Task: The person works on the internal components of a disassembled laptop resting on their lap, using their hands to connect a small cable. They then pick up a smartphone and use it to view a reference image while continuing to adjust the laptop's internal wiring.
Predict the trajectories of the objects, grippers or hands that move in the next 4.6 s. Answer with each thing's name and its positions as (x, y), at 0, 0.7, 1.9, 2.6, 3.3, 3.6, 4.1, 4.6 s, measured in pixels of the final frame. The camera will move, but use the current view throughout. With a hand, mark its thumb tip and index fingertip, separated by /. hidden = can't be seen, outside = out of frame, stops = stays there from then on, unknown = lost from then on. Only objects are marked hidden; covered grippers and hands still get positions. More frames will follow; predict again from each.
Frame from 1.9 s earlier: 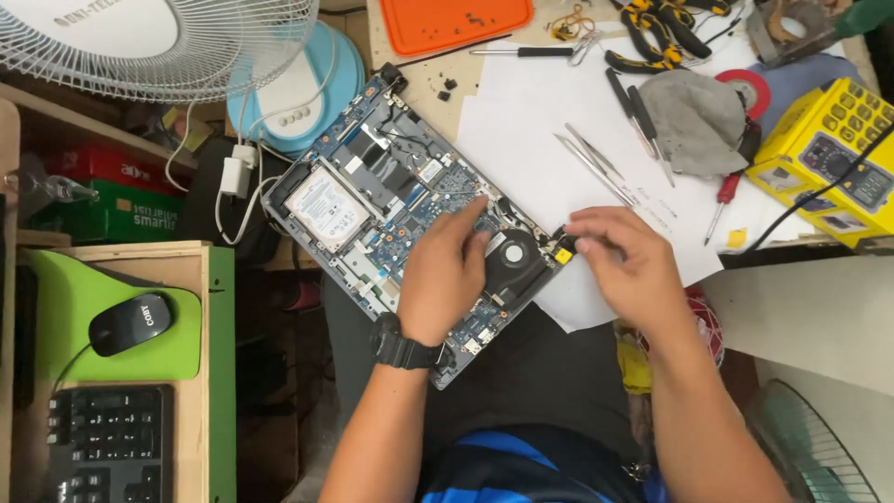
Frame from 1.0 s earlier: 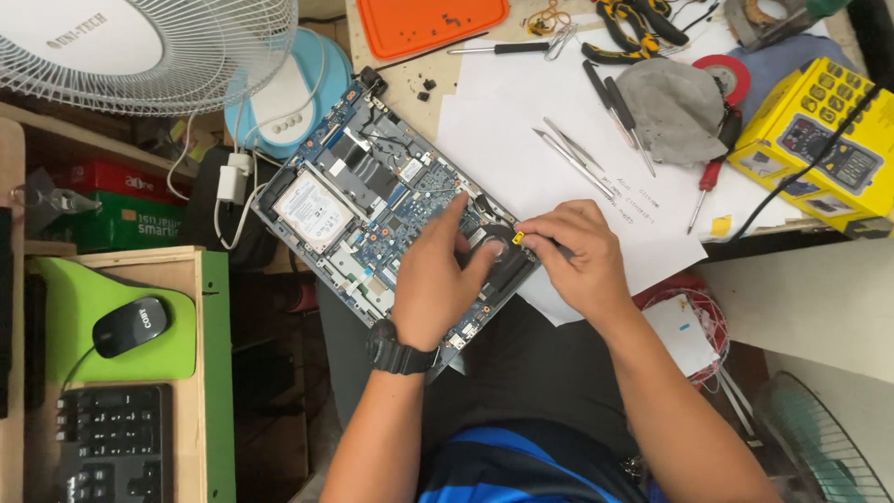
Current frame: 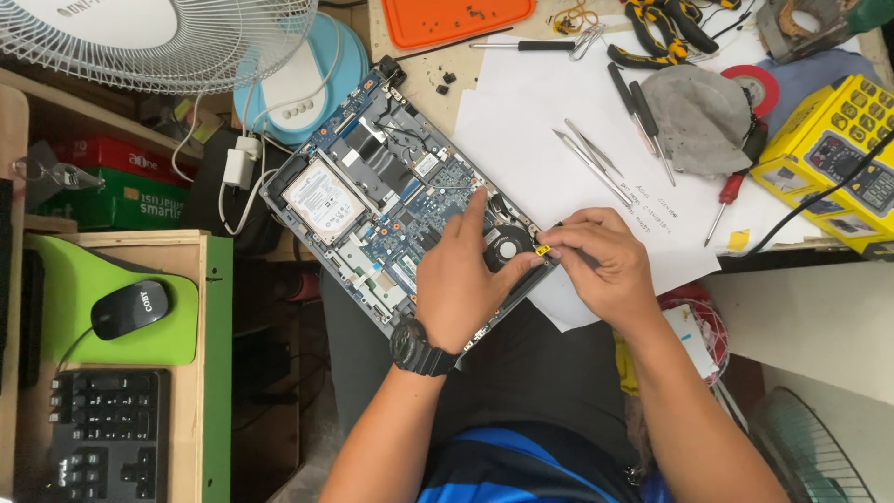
small cable with yellow power jack: (541, 249) (541, 249) (545, 249) (512, 249) (495, 206) (487, 200) (488, 198) (496, 203)
left hand: (540, 258)/(478, 193) (543, 258)/(478, 194) (442, 251)/(447, 210) (520, 258)/(499, 230) (476, 208)/(470, 196) (471, 206)/(475, 197) (470, 202)/(480, 194) (475, 197)/(476, 186)
right hand: (551, 246)/(543, 242) (550, 249)/(545, 245) (545, 258)/(545, 239) (510, 268)/(503, 257) (510, 203)/(498, 195) (496, 204)/(483, 196) (500, 204)/(487, 198) (505, 200)/(495, 198)

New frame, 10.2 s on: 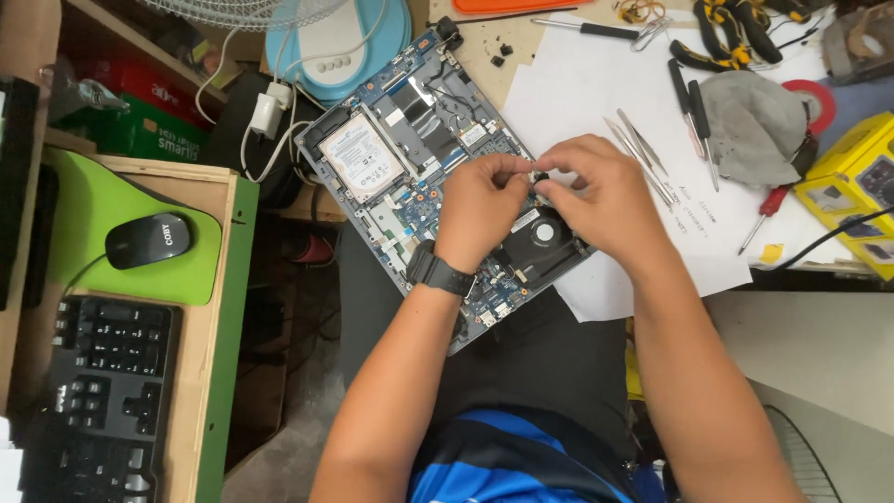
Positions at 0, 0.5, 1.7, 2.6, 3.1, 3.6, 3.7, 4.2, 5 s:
left hand: (519, 179)/(527, 168) (417, 212)/(426, 194) (386, 288)/(394, 284) (385, 287)/(392, 285) (384, 293)/(387, 282) (434, 328)/(377, 260) (433, 328)/(379, 261) (434, 328)/(379, 262) (439, 343)/(379, 261)
right hand: (545, 186)/(539, 169) (543, 175)/(535, 172) (543, 181)/(530, 172) (541, 181)/(531, 178) (539, 181)/(530, 181) (543, 177)/(525, 181) (545, 176)/(525, 181) (539, 177)/(522, 180) (543, 174)/(529, 182)

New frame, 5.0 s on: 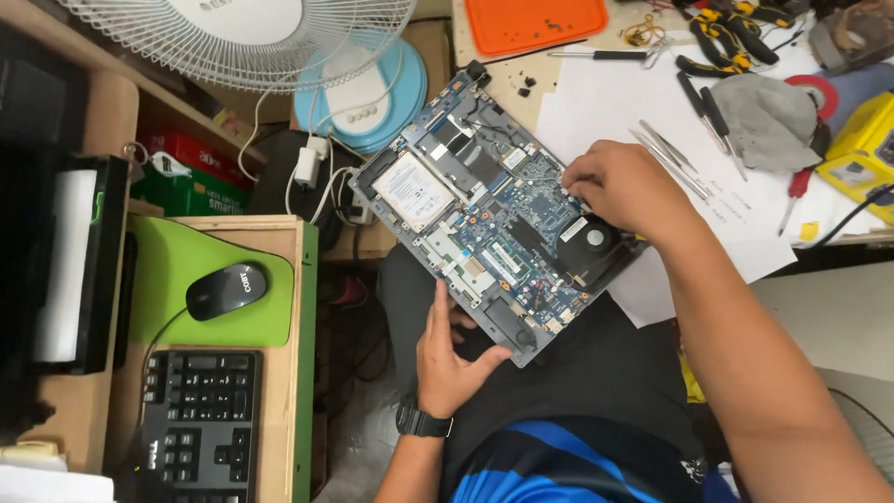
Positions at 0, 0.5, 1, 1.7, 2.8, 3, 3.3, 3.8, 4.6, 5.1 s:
small cable with yellow power jack: (578, 198) (576, 195) hidden hidden (636, 228) (636, 228) (636, 228) (636, 228) (636, 228) (622, 229)
left hand: (509, 353)/(438, 282) (510, 354)/(434, 285) (509, 354)/(434, 285) (507, 353)/(438, 282) outside outside outside (599, 350)/(607, 315) (603, 348)/(602, 307) (605, 345)/(603, 307)
right hand: (581, 182)/(567, 191) (581, 185)/(571, 182) (580, 188)/(575, 184) (580, 187)/(565, 191) (671, 231)/(651, 209) (660, 246)/(647, 219) (654, 252)/(648, 226) (656, 250)/(657, 222) (668, 245)/(660, 218) (641, 233)/(634, 227)

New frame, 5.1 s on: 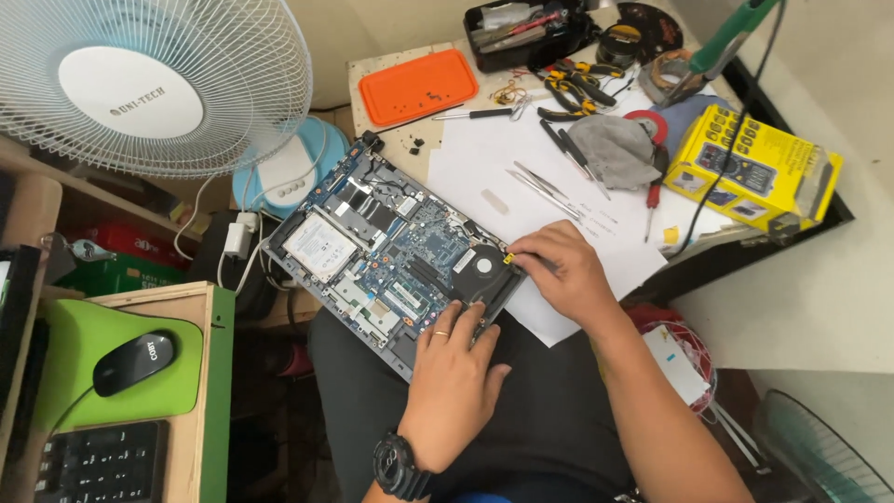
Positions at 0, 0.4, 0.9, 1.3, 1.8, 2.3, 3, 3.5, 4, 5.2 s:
left hand: (503, 367)/(495, 329) (505, 363)/(495, 329) (506, 363)/(495, 327) (506, 363)/(495, 328) (506, 362)/(495, 327) (507, 363)/(496, 327) (506, 364)/(495, 326) (507, 364)/(496, 326) (506, 364)/(495, 328) (462, 332)/(520, 316)
right hand: (517, 257)/(509, 253) (523, 261)/(513, 255) (525, 260)/(514, 255) (531, 252)/(518, 249) (523, 260)/(517, 252) (517, 264)/(513, 257) (516, 265)/(513, 258) (516, 264)/(513, 257) (516, 265)/(513, 258) (600, 320)/(530, 376)

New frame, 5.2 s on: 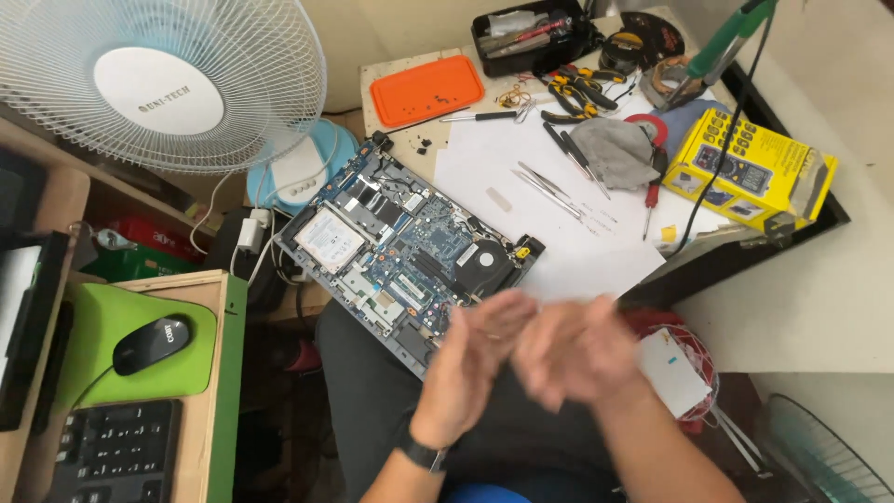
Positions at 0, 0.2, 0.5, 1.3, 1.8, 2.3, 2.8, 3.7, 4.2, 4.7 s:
small cable with yellow power jack: (521, 251) (521, 251) (521, 251) (521, 251) (521, 251) (521, 251) (519, 251) (495, 246) (505, 249) (510, 244)
left hand: (467, 315)/(524, 303) (504, 324)/(578, 349) (465, 347)/(513, 336) (408, 416)/(424, 311) (486, 383)/(496, 358) (426, 351)/(449, 327) (420, 332)/(438, 319) (435, 321)/(451, 314) (429, 314)/(446, 307) (423, 311)/(428, 294)
right hand: (599, 302)/(532, 355) (541, 328)/(482, 409) (537, 332)/(485, 355) (450, 426)/(419, 326) (558, 257)/(546, 241) (540, 256)/(538, 242) (529, 256)/(517, 246) (495, 259)/(488, 243) (497, 262)/(491, 236) (517, 247)/(507, 233)

